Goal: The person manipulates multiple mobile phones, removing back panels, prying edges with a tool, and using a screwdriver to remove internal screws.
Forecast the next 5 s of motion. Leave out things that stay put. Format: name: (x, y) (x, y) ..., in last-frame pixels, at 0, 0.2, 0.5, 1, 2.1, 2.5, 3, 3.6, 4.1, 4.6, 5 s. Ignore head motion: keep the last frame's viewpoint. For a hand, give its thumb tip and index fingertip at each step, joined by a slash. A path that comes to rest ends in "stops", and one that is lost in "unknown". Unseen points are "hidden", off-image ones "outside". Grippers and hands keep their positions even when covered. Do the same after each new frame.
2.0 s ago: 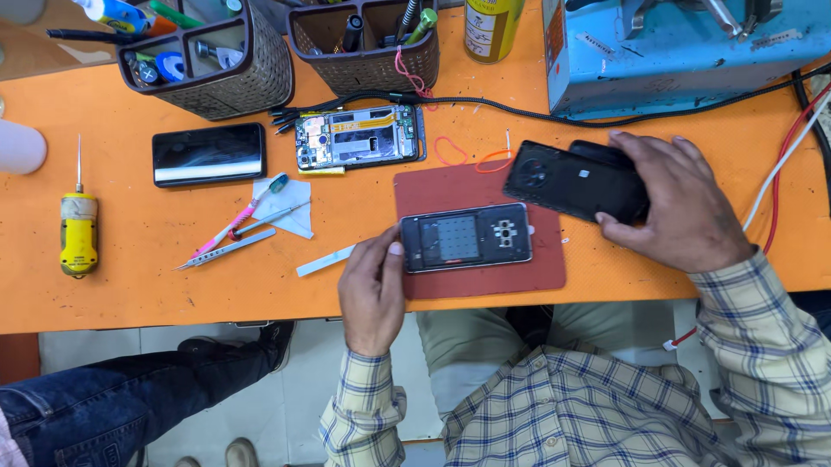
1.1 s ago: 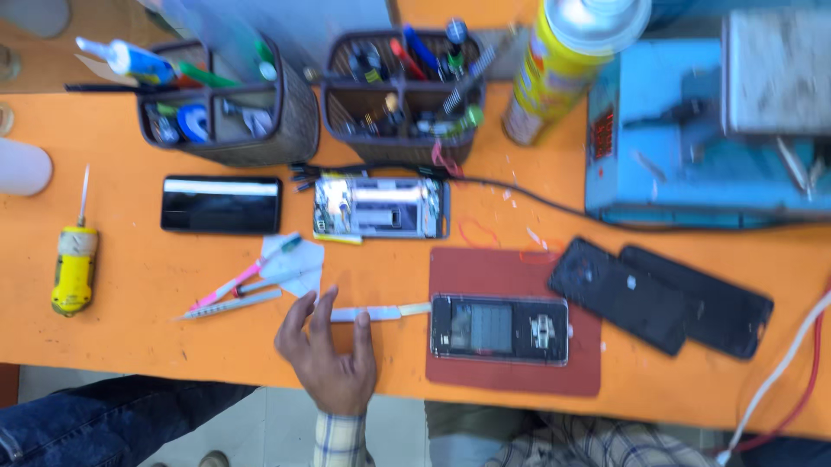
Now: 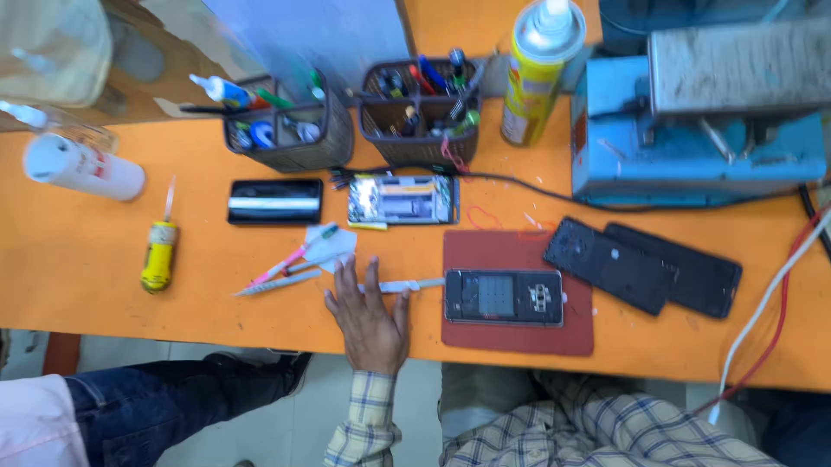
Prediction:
black phone with back removed and exposed camera module: (504, 297) (504, 297) (504, 297) (504, 297) (504, 297) (504, 297) (504, 297) (457, 256) (456, 245) (454, 247) (462, 241)
yellow and blue electric screwdriver tool: (160, 253) (160, 253) (160, 253) (160, 253) (160, 253) (157, 243) (173, 291) (386, 271) (374, 288) (413, 293) (412, 296)
flat silver metal pry tool: (405, 285) (405, 285) (405, 285) (405, 285) (405, 285) (405, 285) (405, 285) (405, 285) (373, 251) (369, 268) (369, 268)
left hand: (407, 297)/(371, 264) (417, 304)/(385, 271) (409, 277)/(370, 246) (399, 279)/(359, 251) (233, 275)/(205, 266) (183, 250)/(122, 237) (181, 294)/(157, 283) (390, 279)/(377, 249) (402, 292)/(373, 266) (420, 312)/(404, 251) (417, 322)/(401, 257)
right hand: (518, 356)/(511, 340) (516, 358)/(508, 340) (514, 367)/(507, 346) (531, 402)/(522, 377) (568, 369)/(556, 351) (556, 362)/(548, 348) (537, 321)/(535, 310) (473, 308)/(456, 244) (474, 304)/(461, 249) (474, 314)/(465, 278) (511, 286)/(516, 273)

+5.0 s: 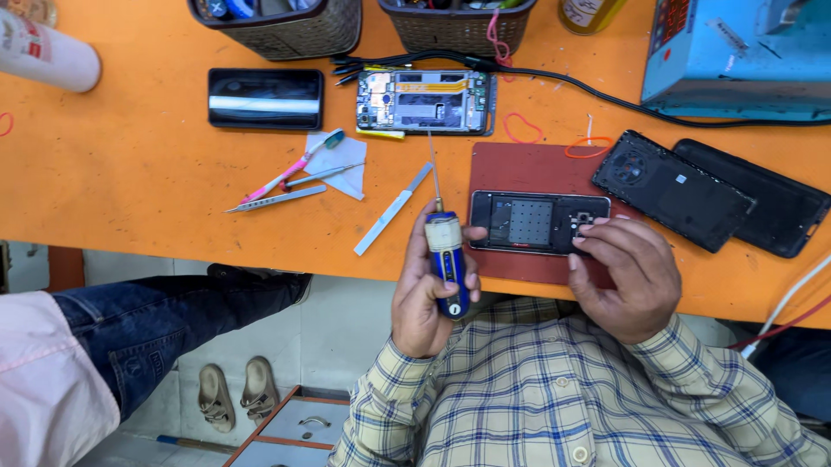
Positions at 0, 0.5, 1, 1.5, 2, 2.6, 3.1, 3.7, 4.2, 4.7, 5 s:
yellow and blue electric screwdriver tool: (447, 259) (456, 250) (461, 254) (445, 313) (451, 332) (457, 325) (460, 321) (460, 319) (461, 316) (463, 313) (462, 309)
left hand: (450, 290)/(435, 200) (458, 276)/(443, 193) (459, 278)/(451, 195) (450, 327)/(436, 271) (464, 341)/(441, 297) (469, 334)/(447, 295) (473, 330)/(448, 293) (473, 328)/(445, 289) (474, 325)/(447, 285) stops
right hand: (573, 253)/(584, 241) (548, 264)/(548, 253) (506, 268)/(501, 246) (483, 281)/(476, 238) (481, 283)/(469, 241) (482, 285)/(472, 238) stops

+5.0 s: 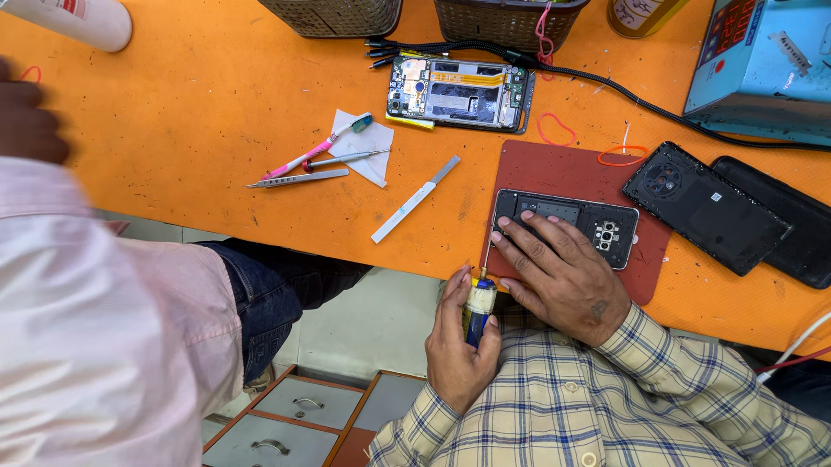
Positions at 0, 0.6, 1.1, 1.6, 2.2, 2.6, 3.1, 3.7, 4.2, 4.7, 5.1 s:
yellow and blue electric screwdriver tool: (479, 310) (480, 301) (480, 293) (480, 290) (474, 320) (476, 322) (479, 322) (480, 321) (482, 320) (482, 315) (480, 312)
left hand: (489, 321)/(465, 278) (492, 312)/(466, 269) (492, 304)/(465, 261) (490, 302)/(464, 257) (480, 333)/(460, 281) (483, 333)/(460, 281) (487, 335)/(460, 282) (488, 334)/(462, 282) (489, 330)/(463, 279) (489, 327)/(464, 275) (488, 324)/(464, 271)

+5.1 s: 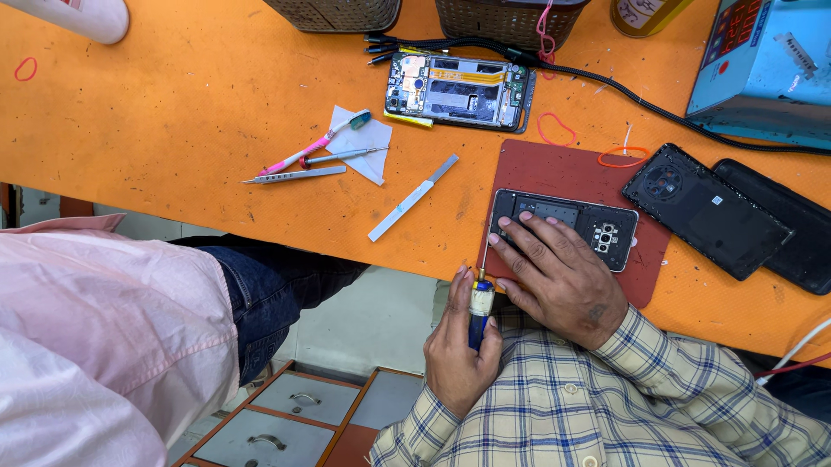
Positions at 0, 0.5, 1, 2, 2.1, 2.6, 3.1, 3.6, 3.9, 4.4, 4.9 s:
yellow and blue electric screwdriver tool: (480, 311) (481, 306) (480, 297) (492, 218) (494, 220) (495, 221) (424, 266) (413, 264) (413, 263) (416, 259) (421, 253)
left hand: (488, 324)/(465, 270) (490, 320)/(466, 266) (489, 309)/(466, 258) (493, 237)/(497, 175) (494, 239)/(502, 178) (494, 244)/(508, 182) (419, 285)/(447, 246) (404, 284)/(438, 250) (404, 287)/(439, 250) (408, 280)/(445, 245) (414, 271)/(450, 240)
right hand: (498, 285)/(493, 237) (502, 285)/(499, 236) (504, 288)/(502, 237) (586, 286)/(606, 255) (599, 283)/(626, 251) (609, 272)/(634, 241) (538, 274)/(564, 240) (506, 257)/(543, 197) (505, 259)/(545, 197) (505, 260)/(548, 198) (511, 260)/(552, 198)

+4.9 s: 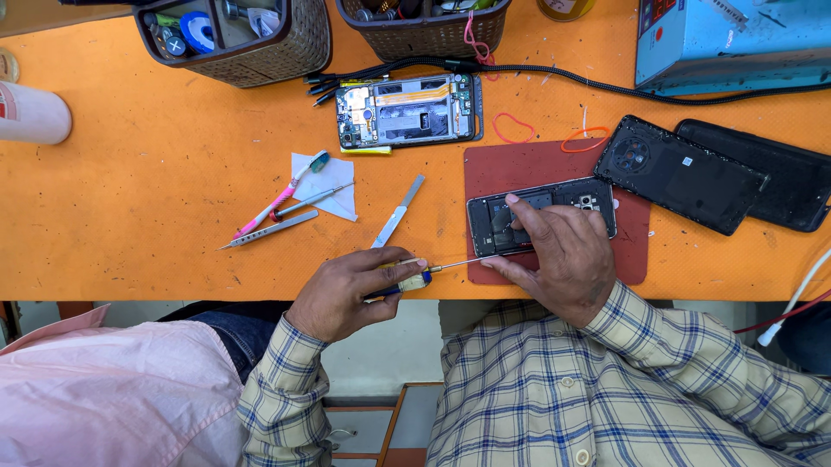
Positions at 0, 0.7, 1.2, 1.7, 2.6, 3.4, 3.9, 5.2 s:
yellow and blue electric screwdriver tool: (399, 280) (400, 281) (404, 280) (412, 276) (443, 274) (470, 264) (468, 264) (476, 263)
left hand: (396, 299)/(424, 261) (398, 300)/(425, 263) (401, 297)/(429, 259) (408, 294)/(436, 257) (441, 298)/(469, 254) (462, 284)/(501, 250) (465, 286)/(500, 247) (469, 287)/(505, 244)
right hand: (488, 267)/(512, 200) (492, 263)/(515, 212) (566, 279)/(583, 246) (571, 282)/(568, 245) (591, 278)/(609, 241) (587, 280)/(596, 242) stops

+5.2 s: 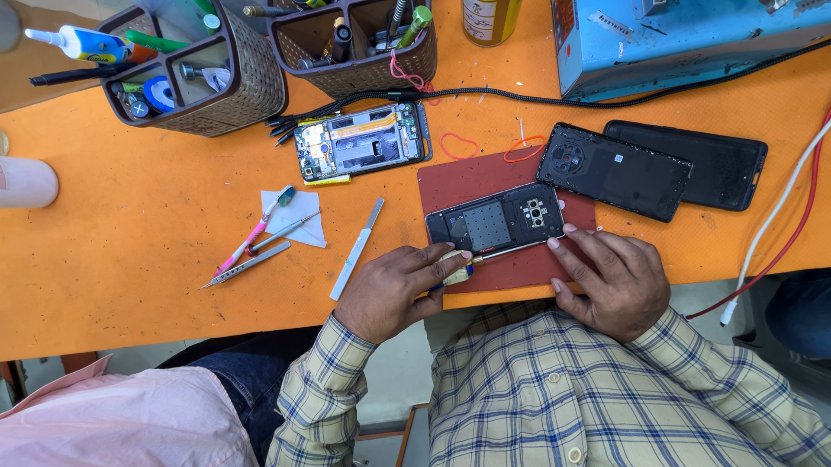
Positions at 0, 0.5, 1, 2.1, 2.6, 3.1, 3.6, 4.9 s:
yellow and blue electric screwdriver tool: (443, 275) (457, 280) (469, 282) (486, 284) (488, 283) (489, 284) (474, 337) (458, 320)
left hand: (440, 298)/(467, 254) (456, 304)/(479, 261) (467, 305)/(489, 262) (487, 305)/(495, 255) (492, 305)/(491, 251) (492, 304)/(489, 250) (475, 359)/(488, 305) (464, 338)/(463, 284)
right hand: (551, 281)/(554, 244) (553, 279)/(570, 244) (554, 279)/(565, 239) (552, 278)/(559, 238) (539, 267)/(551, 214) (535, 264)/(546, 207) (570, 281)/(576, 258) (525, 273)/(521, 245)

